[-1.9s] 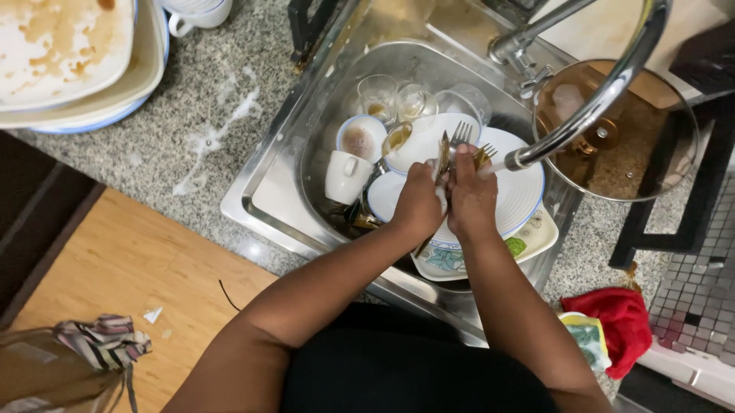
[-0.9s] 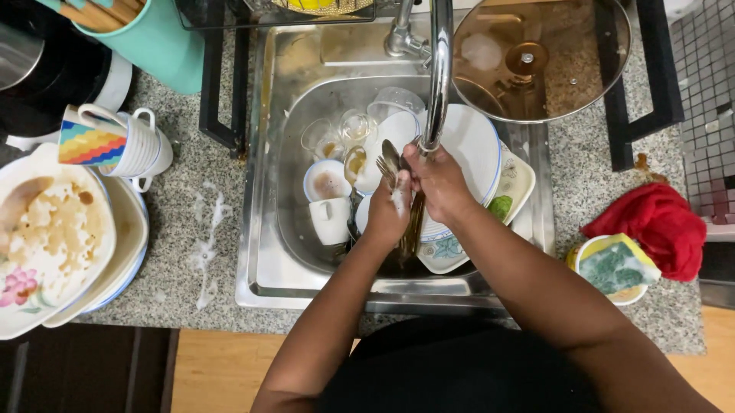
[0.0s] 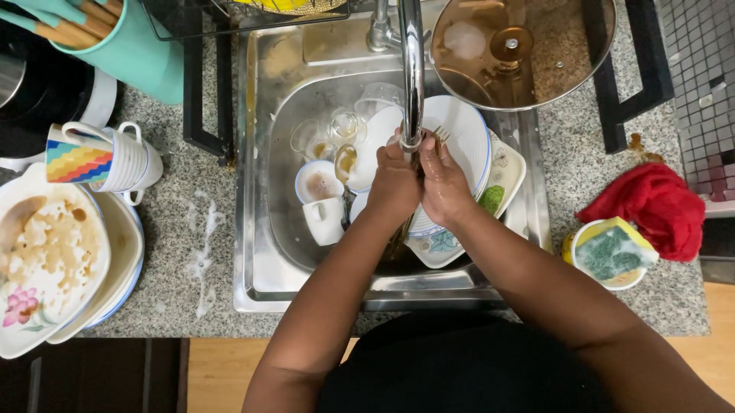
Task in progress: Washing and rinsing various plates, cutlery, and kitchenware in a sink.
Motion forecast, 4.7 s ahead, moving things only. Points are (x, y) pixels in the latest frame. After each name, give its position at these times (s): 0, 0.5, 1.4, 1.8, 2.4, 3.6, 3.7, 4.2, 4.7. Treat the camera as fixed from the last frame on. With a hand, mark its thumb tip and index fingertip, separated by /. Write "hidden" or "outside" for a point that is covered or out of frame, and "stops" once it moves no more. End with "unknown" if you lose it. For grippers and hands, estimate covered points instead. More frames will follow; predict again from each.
bunch of forks and spoons: (418, 166) (421, 165) (414, 176) (414, 174) (414, 179) (392, 186) (393, 187) (406, 186) (397, 179)
left hand: (421, 162)/(397, 132) (419, 168)/(402, 153) (407, 185)/(405, 177) (406, 183)/(406, 177) (402, 183)/(399, 193) (412, 187)/(413, 181) (415, 192)/(419, 189) (427, 201)/(428, 194) (420, 193)/(422, 178)
right hand: (433, 139)/(411, 131) (404, 158)/(405, 142) (404, 157)/(400, 157) (402, 161)/(402, 155) (402, 168)/(406, 157) (406, 158)/(400, 140) (407, 157)/(400, 136) (424, 127)/(409, 129) (396, 136)/(391, 124)

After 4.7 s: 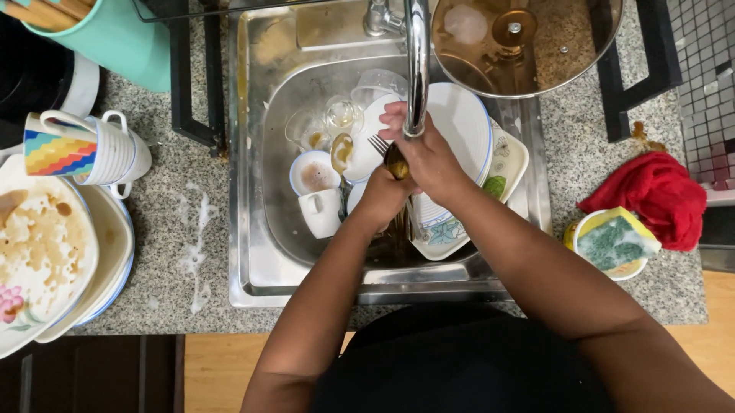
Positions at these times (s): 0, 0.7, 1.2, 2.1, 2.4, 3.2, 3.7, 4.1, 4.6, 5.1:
bunch of forks and spoons: (396, 170) (392, 170) (389, 163) (394, 165) (399, 164) (389, 164) (394, 169) (396, 152) (395, 151) (382, 153)
chrome faucet handle: hidden hidden hidden hidden hidden (405, 36) (405, 36) (405, 36) (412, 32) (416, 22)
left hand: (419, 184)/(421, 168) (416, 182)/(417, 177) (410, 161)/(415, 166) (419, 165)/(425, 174) (428, 162)/(427, 171) (409, 168)/(414, 166) (422, 170)/(414, 174) (425, 149)/(427, 160) (411, 157)/(414, 161) (413, 148)/(406, 168)
right hand: (395, 126)/(389, 113) (382, 134)/(391, 114) (380, 134)/(386, 110) (407, 147)/(393, 121) (419, 125)/(402, 108) (392, 160)/(380, 160) (409, 152)/(400, 147) (433, 81)/(428, 60) (400, 53)/(405, 27) (404, 50)/(405, 23)

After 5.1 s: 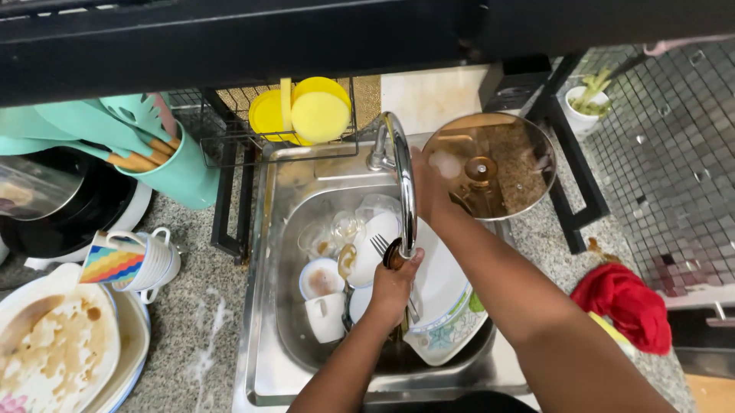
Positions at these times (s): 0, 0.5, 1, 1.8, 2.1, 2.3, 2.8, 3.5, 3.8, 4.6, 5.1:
bunch of forks and spoons: (394, 259) (377, 275) (456, 301) (555, 227) (554, 177) (562, 157) (566, 82) (552, 28) (559, 37) (549, 60) (544, 46)
left hand: (420, 255)/(414, 272) (403, 260)/(404, 264) (477, 319)/(475, 298) (601, 269)/(567, 231) (589, 212)/(568, 178) (586, 182)/(581, 151) (636, 86)/(588, 66) (553, 67)/(541, 49) (564, 75)/(552, 60) (538, 93)/(529, 79) (549, 61)/(540, 49)
right hand: (408, 182)/(407, 164) (432, 286)/(417, 261) (437, 323)/(426, 306) (507, 267)/(508, 246) (514, 209)/(514, 192) (522, 177)/(524, 156) (555, 104)/(547, 99) (543, 74)/(543, 61) (551, 75)/(552, 62) (573, 53)/(565, 61) (572, 47)/(561, 63)

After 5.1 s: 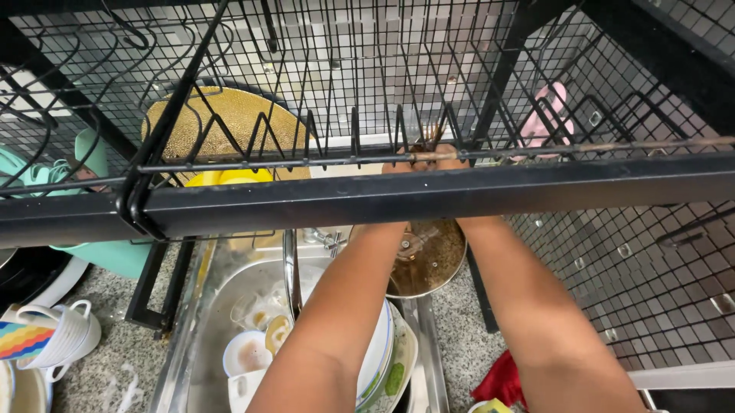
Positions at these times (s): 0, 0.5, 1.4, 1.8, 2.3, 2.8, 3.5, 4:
bunch of forks and spoons: (430, 142) (439, 130) (423, 143) stops
left hand: (424, 157)/(418, 146) (419, 156)/(413, 152) (411, 188)/(401, 170) (388, 279)/(370, 231) (336, 382)/(321, 338) (244, 410)/(240, 391) outside outside/(212, 406)
right hand: (442, 147)/(436, 159) (433, 136)/(440, 131) (415, 185)/(424, 166) (402, 271)/(417, 229) (371, 349)/(370, 307) (317, 409)/(314, 381) (264, 393)/(265, 387) (250, 390)/(253, 382)

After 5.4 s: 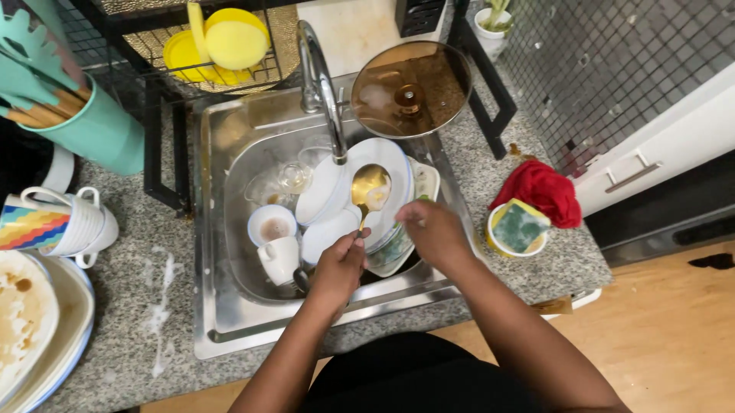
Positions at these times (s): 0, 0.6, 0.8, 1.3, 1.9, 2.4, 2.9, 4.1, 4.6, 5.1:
gold ladle with green handle: (370, 188) (436, 191) (442, 191) (425, 196) (370, 221) (309, 229) (295, 221) (314, 212) stops
yellow and green sponge: (519, 226) (519, 226) (514, 223) (521, 202) (446, 213) (303, 223) (249, 238) (295, 194) (284, 208) (306, 198)
left hand: (362, 242)/(372, 234) (449, 246)/(456, 239) (458, 246)/(463, 241) (447, 266)/(451, 252) (395, 288)/(398, 273) (286, 294)/(298, 283) (243, 280)/(253, 275) (254, 260)/(271, 255) (257, 261)/(272, 255) (249, 258)/(267, 254)
right hand: (405, 225)/(400, 222) (531, 239)/(530, 201) (524, 235)/(522, 204) (520, 214)/(526, 183) (458, 201)/(438, 182) (283, 226)/(274, 208) (226, 236)/(229, 229) (276, 202)/(280, 182) (276, 216)/(279, 194) (303, 188)/(297, 183)

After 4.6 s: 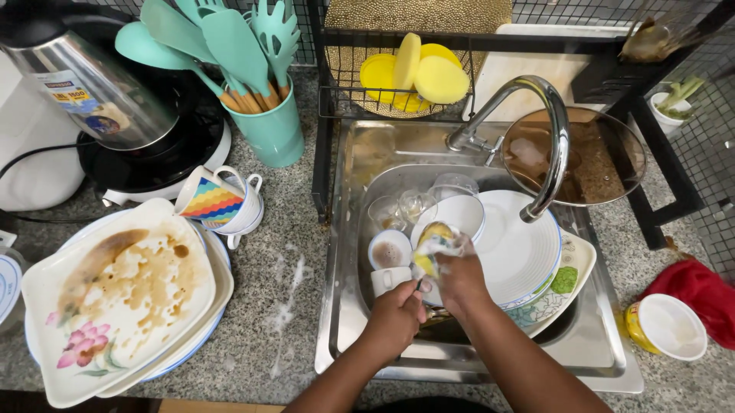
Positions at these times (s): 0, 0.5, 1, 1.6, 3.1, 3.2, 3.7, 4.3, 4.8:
gold ladle with green handle: (434, 243) (436, 249) (426, 255) (426, 245) (414, 251) (408, 252) (407, 255) (409, 240) (357, 213)
yellow and green sponge: (441, 248) (463, 243) (435, 251) (437, 253) (450, 268) (444, 287) (469, 275) (472, 259) (432, 260)
left hand: (417, 298)/(430, 296) (410, 293)/(422, 292) (410, 299)/(415, 286) (415, 302)/(418, 282) (417, 251)/(414, 245) (418, 252)/(407, 247) (398, 249)/(397, 239) (406, 233)/(410, 227) (391, 236)/(400, 231)
right hand: (437, 256)/(441, 233) (470, 234)/(457, 226) (420, 265)/(428, 234) (446, 249)/(440, 241) (446, 273)/(436, 261) (445, 287)/(431, 275) (465, 283)/(446, 267) (465, 265)/(453, 252) (427, 266)/(416, 255)

